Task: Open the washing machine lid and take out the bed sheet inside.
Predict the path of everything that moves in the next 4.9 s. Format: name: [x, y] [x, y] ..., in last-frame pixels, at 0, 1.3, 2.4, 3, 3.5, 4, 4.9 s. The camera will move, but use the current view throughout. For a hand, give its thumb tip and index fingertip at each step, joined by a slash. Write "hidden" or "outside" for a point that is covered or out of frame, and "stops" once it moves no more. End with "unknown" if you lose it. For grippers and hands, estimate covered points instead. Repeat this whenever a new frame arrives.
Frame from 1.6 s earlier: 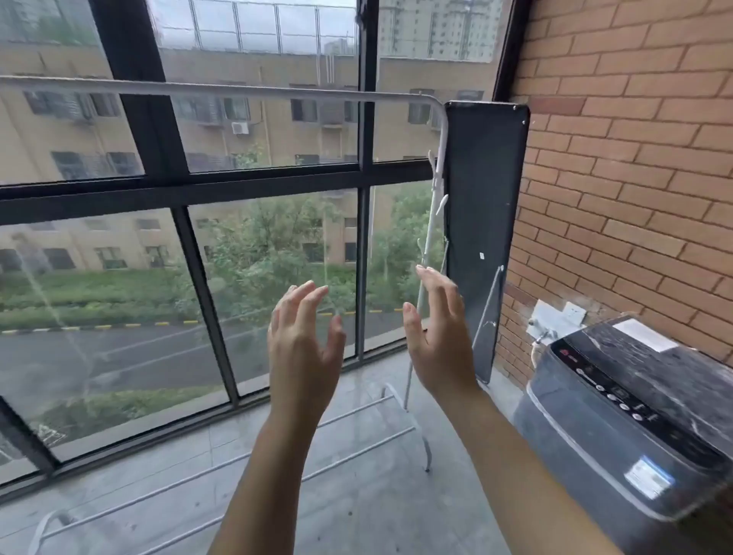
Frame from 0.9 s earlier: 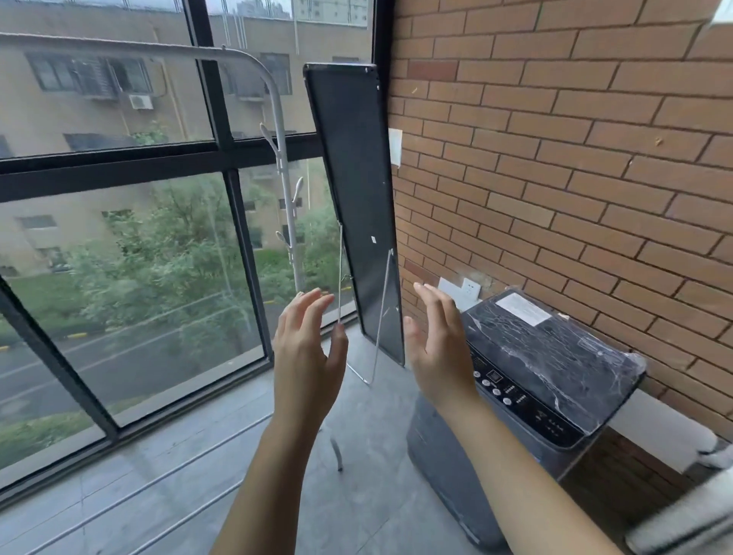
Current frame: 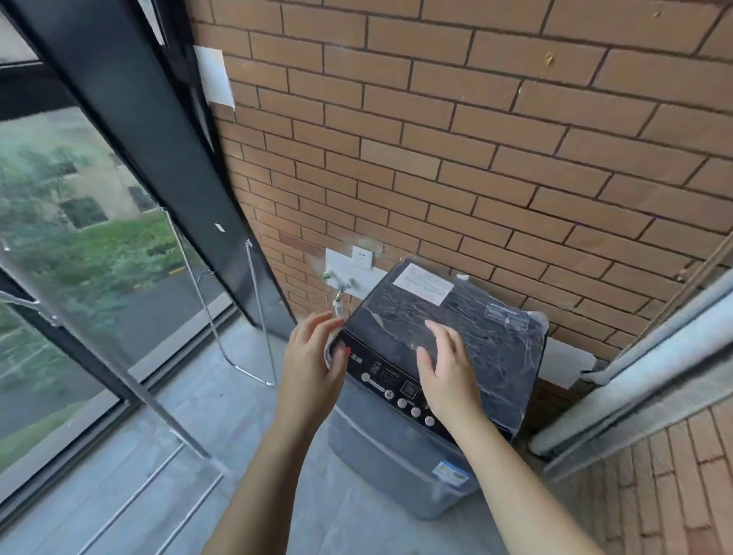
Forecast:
dark translucent washing machine lid: [455, 335] [454, 324] [476, 264] [495, 249] [496, 248] [495, 245] [498, 239]
left hand: [338, 343]/[342, 322] [406, 357]/[410, 329] [465, 226]/[461, 225] [486, 191]/[485, 187] [483, 186]/[492, 173] [482, 200]/[494, 166] [455, 254]/[469, 228]
right hand: [421, 346]/[426, 321] [436, 336]/[430, 330] [496, 245]/[496, 243] [522, 197]/[517, 200] [528, 188]/[521, 193] [532, 205]/[527, 187] [528, 267]/[527, 233]

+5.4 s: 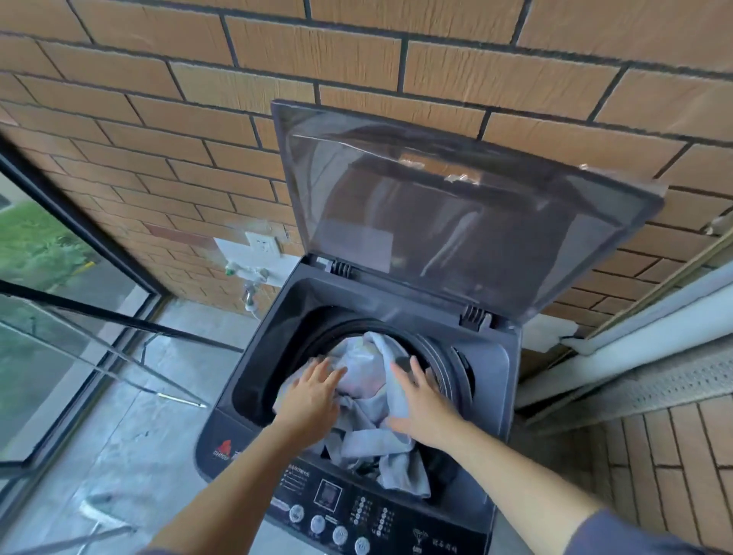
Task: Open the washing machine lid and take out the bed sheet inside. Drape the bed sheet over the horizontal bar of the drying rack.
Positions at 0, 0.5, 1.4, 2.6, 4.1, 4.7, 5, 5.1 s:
pale floral bed sheet: [364, 410] [359, 406] [372, 409] [362, 423] outside hidden hidden hidden
left hand: [335, 398]/[344, 362] [342, 392]/[344, 358] [364, 415]/[349, 339] [354, 355]/[346, 356] outside unknown
right hand: [387, 417]/[391, 359] [370, 393]/[367, 359] [395, 377]/[400, 369] [407, 413]/[407, 331] [228, 391]/[215, 329] unknown

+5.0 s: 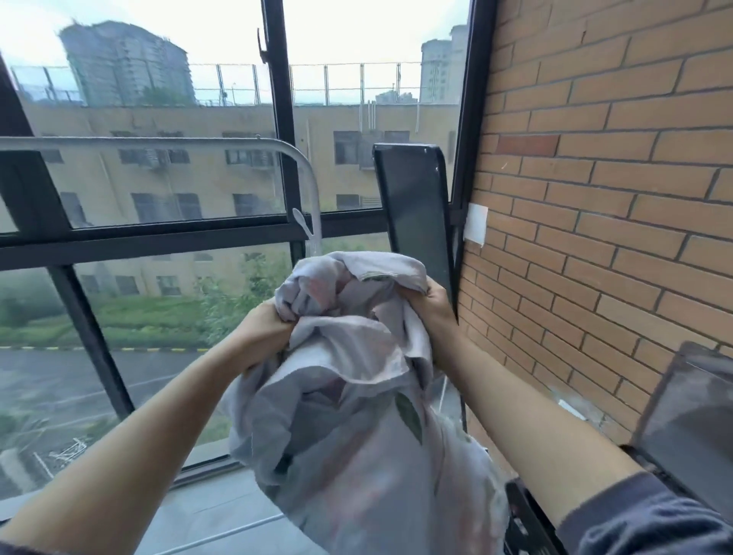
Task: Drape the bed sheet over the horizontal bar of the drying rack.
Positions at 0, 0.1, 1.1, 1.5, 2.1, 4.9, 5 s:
pale floral bed sheet: [361, 406] [331, 402] hidden hidden [230, 173] [216, 181] [218, 179]
left hand: [315, 323]/[309, 329] [283, 328]/[279, 334] unknown
right hand: [393, 283]/[390, 280] [370, 265]/[368, 263] unknown

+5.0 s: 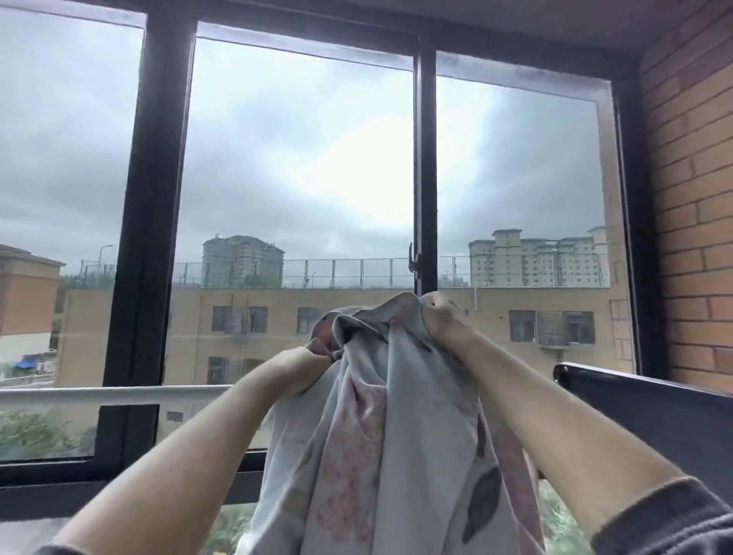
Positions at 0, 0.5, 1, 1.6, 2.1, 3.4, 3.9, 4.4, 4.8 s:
pale floral bed sheet: [389, 435] [388, 471] [391, 465] [410, 484] [420, 510] hidden hidden hidden hidden
left hand: [347, 349]/[334, 360] [328, 355]/[317, 370] [334, 356]/[321, 376] [338, 344]/[340, 350] [435, 363]/[426, 342] unknown
right hand: [420, 301]/[418, 306] [403, 343]/[393, 334] [376, 362]/[385, 364] [412, 346]/[408, 351] [492, 383]/[479, 358] unknown

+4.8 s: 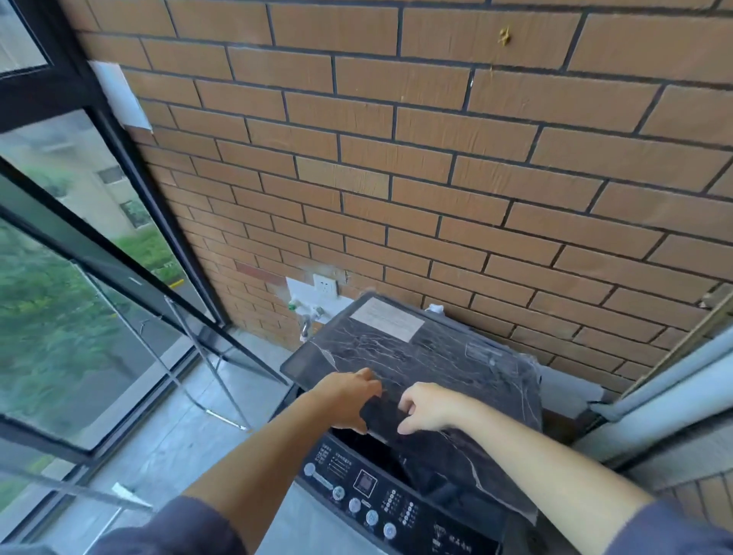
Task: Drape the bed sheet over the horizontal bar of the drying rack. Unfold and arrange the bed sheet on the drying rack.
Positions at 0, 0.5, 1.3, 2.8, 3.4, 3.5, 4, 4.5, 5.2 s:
dark translucent washing machine lid: [424, 372] [418, 375] [399, 394] hidden hidden hidden hidden hidden hidden
left hand: [365, 427]/[378, 388] [346, 442]/[371, 415] [226, 470]/[237, 456] unknown
right hand: [397, 427]/[401, 407] [401, 446]/[392, 440] [274, 443]/[262, 440] unknown

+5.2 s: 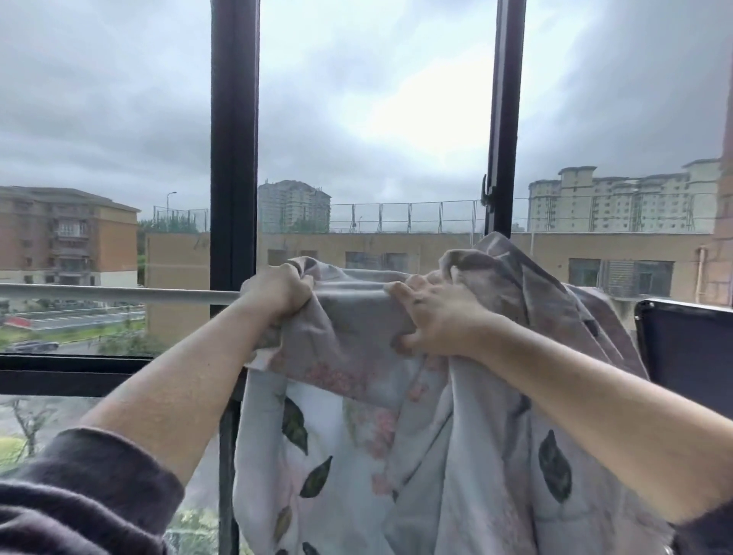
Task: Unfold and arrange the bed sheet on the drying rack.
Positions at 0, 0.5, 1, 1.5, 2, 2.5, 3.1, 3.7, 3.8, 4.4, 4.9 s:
pale floral bed sheet: [435, 412] [458, 401] [425, 387] [379, 395] [396, 400] [388, 396] [395, 390] [382, 396] [383, 396] [391, 386] [385, 405]
left hand: [309, 271]/[304, 261] [319, 273]/[298, 291] [307, 274]/[313, 279] [262, 254]/[257, 246] [341, 284]/[335, 287] [275, 273]/[272, 275] [293, 255]/[287, 263] [333, 249]/[324, 274] [331, 243]/[340, 278] [280, 227]/[292, 225] [393, 306]/[377, 278]
right hand: [389, 332]/[389, 289] [448, 225]/[444, 247] [390, 199]/[380, 208] [380, 265]/[414, 293] [445, 269]/[432, 278] [437, 266]/[431, 280] [445, 268]/[443, 274] [452, 267]/[446, 274] [452, 266]/[447, 273] stops

